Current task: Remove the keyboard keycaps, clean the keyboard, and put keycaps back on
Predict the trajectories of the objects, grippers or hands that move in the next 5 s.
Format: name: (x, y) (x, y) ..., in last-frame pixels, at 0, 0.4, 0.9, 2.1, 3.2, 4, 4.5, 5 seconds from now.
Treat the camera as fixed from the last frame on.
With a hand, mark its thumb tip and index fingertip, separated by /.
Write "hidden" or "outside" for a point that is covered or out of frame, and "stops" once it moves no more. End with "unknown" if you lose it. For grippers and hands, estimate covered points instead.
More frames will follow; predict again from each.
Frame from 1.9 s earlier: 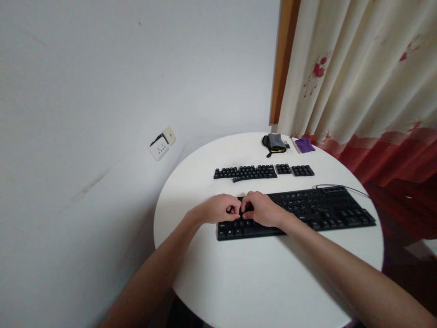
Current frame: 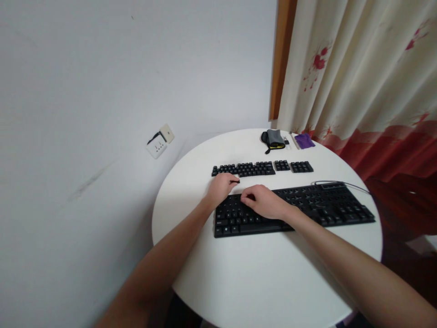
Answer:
black keyboard: (290, 209) (290, 209) (290, 209) (290, 209) (290, 209) (290, 209) (289, 209) (279, 208)
small black keycap: (237, 180) (241, 184) (247, 198) (249, 211) (248, 211) hidden hidden hidden
small black keycap: hidden (247, 185) (255, 189) (253, 197) (251, 211) (251, 210) hidden hidden
left hand: (236, 183)/(240, 181) (245, 187)/(249, 184) (250, 203)/(250, 200) (247, 213)/(253, 215) (248, 214)/(248, 213) (247, 212)/(247, 212) (257, 219)/(260, 194) (244, 235)/(255, 190)
right hand: (245, 199)/(244, 206) (250, 190)/(249, 186) (255, 192)/(252, 191) (256, 199)/(253, 200) (255, 214)/(252, 214) (255, 212)/(255, 212) (261, 184)/(260, 187) (263, 178)/(262, 183)

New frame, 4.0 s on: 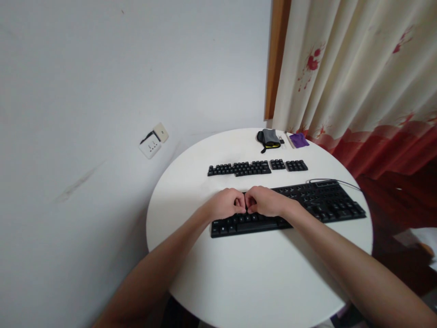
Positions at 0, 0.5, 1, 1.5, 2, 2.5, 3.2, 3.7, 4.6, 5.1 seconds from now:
black keyboard: (285, 208) (285, 207) (276, 206) stops
small black keycap: hidden hidden hidden (237, 174) (238, 178) (236, 183) (239, 187) (246, 205) (245, 208) hidden
small black keycap: hidden hidden hidden (241, 174) (242, 176) (243, 179) (248, 179) (248, 205) (249, 207) hidden
left hand: (244, 212)/(243, 211) (254, 218)/(256, 193) (241, 234)/(251, 189) (240, 183)/(237, 171) (237, 182)/(240, 176) (235, 184)/(240, 183) (238, 188)/(240, 187) (244, 208)/(246, 207) (245, 209)/(248, 210) (244, 212)/(241, 215)
right hand: (252, 211)/(251, 211) (257, 183)/(257, 186) (259, 177)/(258, 182) (246, 182)/(243, 174) (246, 181)/(242, 176) (246, 182)/(242, 178) (248, 181)/(248, 183) (251, 205)/(249, 209) (251, 205)/(252, 208) (252, 207)/(253, 203)

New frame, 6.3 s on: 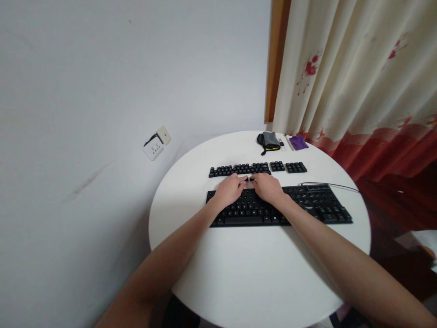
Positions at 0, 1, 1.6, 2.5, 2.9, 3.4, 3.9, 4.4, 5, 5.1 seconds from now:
small black keycap: (247, 179) (258, 204) (258, 205) (258, 207) hidden hidden hidden hidden hidden hidden
small black keycap: (251, 179) (259, 199) (260, 203) (261, 205) hidden hidden hidden hidden hidden hidden
small black keycap: hidden hidden hidden hidden hidden (255, 174) (256, 176) (254, 183) (270, 202) (271, 202)
small black keycap: hidden hidden hidden hidden hidden (258, 174) (259, 176) (263, 181) (274, 197) (274, 199)
left hand: (245, 183)/(248, 179) (259, 206)/(261, 207) (258, 205)/(259, 208) (258, 210)/(256, 212) (258, 209)/(255, 211) (250, 185)/(254, 175) (254, 181)/(256, 175) (254, 183)/(255, 184) (271, 204)/(272, 205) (270, 203)/(271, 205)
right hand: (254, 182)/(251, 180) (264, 201)/(259, 203) (265, 204)/(260, 207) (262, 205)/(264, 202) (264, 207)/(265, 202) (266, 177)/(261, 173) (263, 180)/(258, 175) (264, 182)/(262, 181) (280, 199)/(273, 200) (280, 202)/(273, 203)

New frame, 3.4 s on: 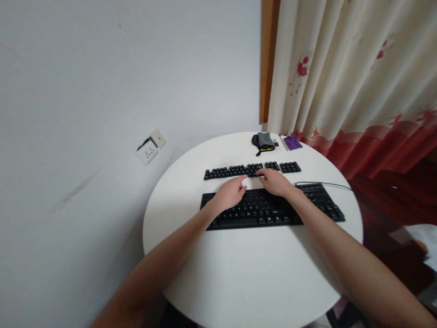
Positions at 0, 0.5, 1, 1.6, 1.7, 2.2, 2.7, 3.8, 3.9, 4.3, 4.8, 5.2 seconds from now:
small black keycap: (250, 175) (251, 177) (249, 185) (265, 203) (265, 203) (266, 205) hidden hidden hidden hidden hidden hidden
small black keycap: (253, 175) (254, 177) (258, 182) (268, 198) (268, 200) (268, 204) (269, 205) hidden hidden hidden hidden hidden
wide black keycap: hidden hidden hidden (260, 174) (260, 174) (260, 174) (260, 174) (260, 174) (260, 173) (263, 183) (275, 194) (277, 202)
left hand: (245, 186)/(249, 176) (249, 182)/(251, 176) (249, 184)/(250, 185) (265, 205)/(266, 206) (265, 204)/(265, 206) (266, 207)/(268, 207) (265, 208)/(265, 209) (266, 198)/(265, 202) (266, 198)/(265, 202) (266, 198)/(264, 203) (259, 201)/(272, 207) (259, 201)/(272, 207)
right hand: (261, 178)/(256, 174) (258, 181)/(253, 176) (259, 183)/(257, 182) (274, 200)/(267, 201) (274, 203)/(267, 204) (272, 206)/(267, 205) (273, 208)/(268, 206) (268, 175)/(263, 171) (267, 177)/(262, 172) (265, 184)/(264, 182) (280, 196)/(275, 195) (282, 206)/(277, 203)

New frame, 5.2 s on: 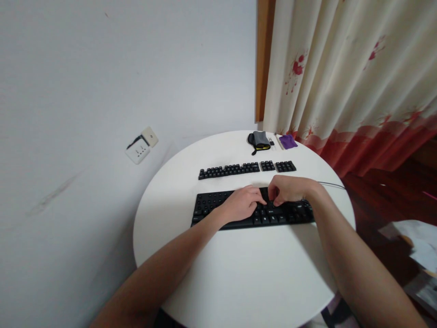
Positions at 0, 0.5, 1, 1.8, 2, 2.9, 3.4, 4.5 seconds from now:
small black keycap: hidden hidden hidden hidden hidden (281, 168) (281, 172) (309, 202)
small black keycap: hidden hidden hidden hidden hidden (284, 168) (285, 173) (312, 199)
left hand: (254, 202)/(267, 207) (257, 205)/(275, 208) (259, 204)/(273, 210) (258, 203)/(272, 206) (258, 203)/(272, 206) (281, 171)/(281, 170) (280, 171)/(281, 173) (308, 200)/(309, 204)
right hand: (277, 206)/(272, 202) (278, 208)/(274, 204) (277, 208)/(275, 199) (269, 182)/(270, 184) (282, 163)/(278, 165) (289, 171)/(282, 167) (287, 175)/(284, 175) (315, 199)/(310, 200)

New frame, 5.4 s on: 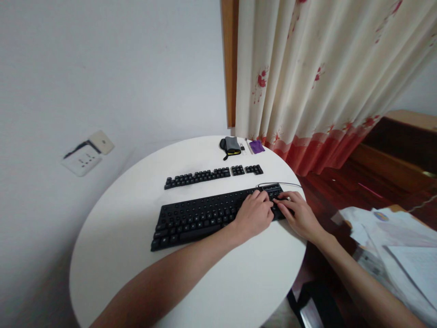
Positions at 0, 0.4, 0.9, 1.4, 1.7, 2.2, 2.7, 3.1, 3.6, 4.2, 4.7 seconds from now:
small black keycap: hidden (258, 173) (258, 177) (258, 179) (272, 185) (280, 199) (280, 201) (280, 201) hidden hidden hidden
small black keycap: hidden hidden hidden hidden (261, 172) (261, 172) (261, 172) (261, 172) (261, 172) (261, 171) (285, 190)
left hand: (271, 209)/(272, 209) (271, 208)/(276, 201) stops
right hand: (279, 205)/(272, 204) (269, 174)/(260, 171) (262, 176)/(258, 176) (259, 179)/(257, 178) (274, 185)/(272, 183) (282, 201)/(277, 199) (286, 202)/(279, 202) (294, 204)/(279, 203) (284, 183)/(277, 182) (263, 172)/(261, 172) (287, 191)/(286, 189)

